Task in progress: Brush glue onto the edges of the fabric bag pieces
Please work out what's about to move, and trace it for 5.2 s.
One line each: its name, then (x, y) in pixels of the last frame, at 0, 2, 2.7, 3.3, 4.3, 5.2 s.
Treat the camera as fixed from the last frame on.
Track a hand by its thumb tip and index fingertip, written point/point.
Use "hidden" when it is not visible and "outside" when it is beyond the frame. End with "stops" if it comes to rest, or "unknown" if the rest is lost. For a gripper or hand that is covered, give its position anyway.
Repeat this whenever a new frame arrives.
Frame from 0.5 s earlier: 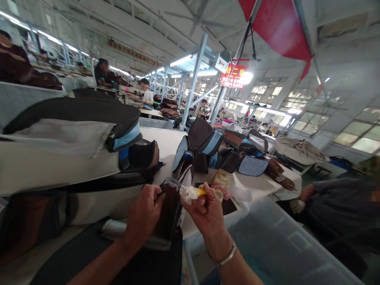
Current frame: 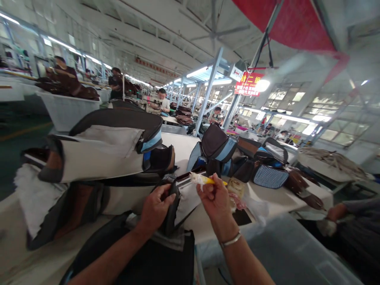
yellow-handled glue brush: (208, 180) hidden (241, 200) (241, 194) (251, 205) (258, 182)
black bag piece with brown stripe: (180, 202) (187, 213) (190, 199) (187, 227) (189, 229) (195, 229)
left hand: (177, 195)/(174, 187) (186, 168)/(189, 166) (211, 231)/(214, 233) (203, 221)/(209, 208) (199, 217)/(204, 205) (200, 204)/(204, 192)
right hand: (214, 174)/(212, 184) (243, 198)/(240, 197) (251, 198)/(248, 204) (240, 181)/(241, 189) (236, 201)/(243, 211) (250, 176)/(249, 185)

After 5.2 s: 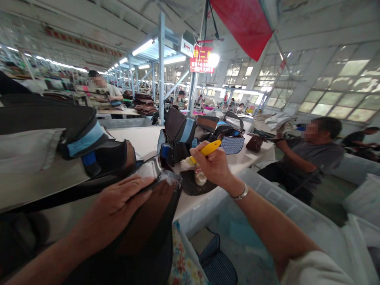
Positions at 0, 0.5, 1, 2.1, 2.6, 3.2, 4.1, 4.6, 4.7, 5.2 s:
yellow-handled glue brush: (200, 154) (209, 171) (207, 181) (184, 170) (180, 176) (180, 168) (161, 173) (154, 174) (152, 169) (126, 183)
black bag piece with brown stripe: (148, 218) (148, 206) (151, 205) (155, 201) (156, 202) (156, 203) (140, 203) (132, 211) (129, 213) (127, 217)
left hand: (149, 193)/(156, 180) (126, 191)/(141, 174) (138, 205)/(153, 191) (158, 197)/(164, 194) (156, 198)/(164, 193) (160, 206)/(169, 199) (124, 195)/(128, 192) (120, 200)/(117, 195) (117, 196)/(119, 196) (121, 195)/(122, 198)
right hand: (192, 151)/(195, 159) (203, 170)/(206, 172) (204, 182)/(203, 181) (179, 169)/(180, 175) (173, 174)/(179, 182) (169, 170)/(179, 180) unknown

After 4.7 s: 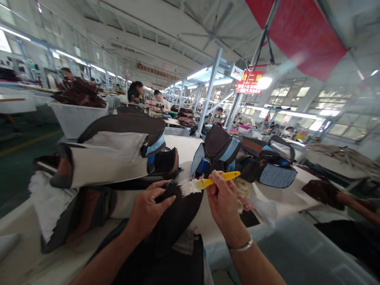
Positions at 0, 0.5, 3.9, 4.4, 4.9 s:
yellow-handled glue brush: (209, 182) (190, 190) hidden hidden outside
black bag piece with brown stripe: (175, 215) (172, 218) (191, 150) stops
black bag piece with light blue panel: (151, 260) (151, 260) (151, 260) (159, 264) (176, 244)
left hand: (174, 196)/(173, 197) (176, 197)/(175, 199) (187, 222)/(190, 216) (211, 261)/(208, 252) (167, 184)/(154, 186)
right hand: (213, 172)/(213, 178) (191, 184)/(189, 187) unknown

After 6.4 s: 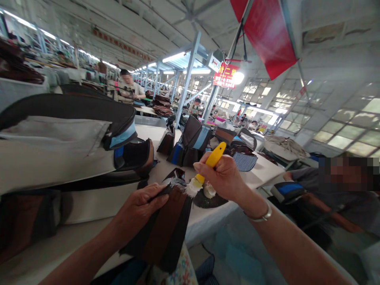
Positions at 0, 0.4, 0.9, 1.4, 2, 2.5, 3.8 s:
yellow-handled glue brush: (205, 169) (190, 173) (200, 170) (202, 183) (205, 195) (179, 183) (176, 169)
black bag piece with light blue panel: (161, 222) (162, 222) (168, 220) (166, 224) (157, 219) (143, 218) (146, 216)
left hand: (168, 196)/(174, 192) (167, 197)/(173, 193) (167, 207)/(172, 201) (172, 221)/(179, 211) (156, 196)/(158, 191) (148, 194)/(149, 182) (143, 191)/(149, 187)
right hand: (193, 165)/(197, 172) (184, 169)/(187, 176) (188, 176)/(191, 182) unknown

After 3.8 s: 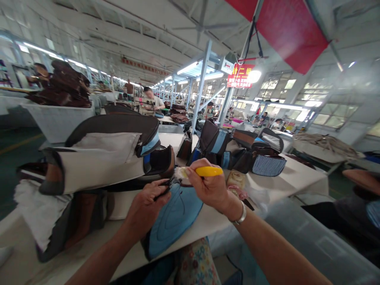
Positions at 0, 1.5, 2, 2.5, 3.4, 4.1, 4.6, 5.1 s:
yellow-handled glue brush: (199, 172) (243, 191) (248, 196) (253, 173) (235, 182) (227, 180) (229, 176) (235, 186)
black bag piece with light blue panel: (173, 215) (191, 185) (194, 184) (191, 193) (191, 212) (193, 211) (190, 210) (190, 205)
left hand: (170, 192)/(174, 188) (184, 158)/(185, 159) (190, 197)/(187, 193) (193, 186)/(190, 192) (195, 198)/(193, 202) (191, 199)/(198, 190) (194, 202)/(205, 194) (175, 182)/(175, 177)
right hand: (184, 173)/(183, 177) (237, 190)/(237, 189) (243, 194)/(241, 195) (253, 168)/(250, 172) (226, 182)/(226, 185) (221, 178)/(222, 185) (216, 177)/(219, 185) (238, 173)/(236, 183)

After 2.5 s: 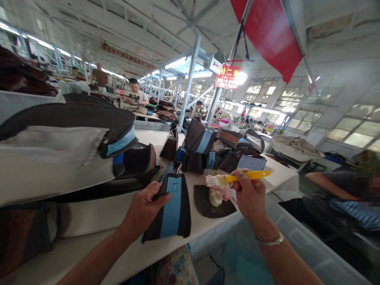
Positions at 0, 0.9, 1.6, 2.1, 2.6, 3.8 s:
yellow-handled glue brush: (237, 177) (218, 190) (207, 190) (210, 185) (218, 195) (186, 168)
black bag piece with light blue panel: (169, 202) (165, 228) (169, 225) (165, 224) (167, 217) (165, 230)
left hand: (171, 194)/(168, 200) (171, 210)/(170, 214) (167, 210)/(177, 199) (170, 215)/(184, 204) (150, 189)/(151, 183) (152, 205)/(155, 192)
right hand: (237, 172)/(234, 176) (207, 191)/(206, 194) (200, 188)/(201, 196) (194, 186)/(198, 196) (220, 180)/(219, 190) (179, 163)/(178, 169)

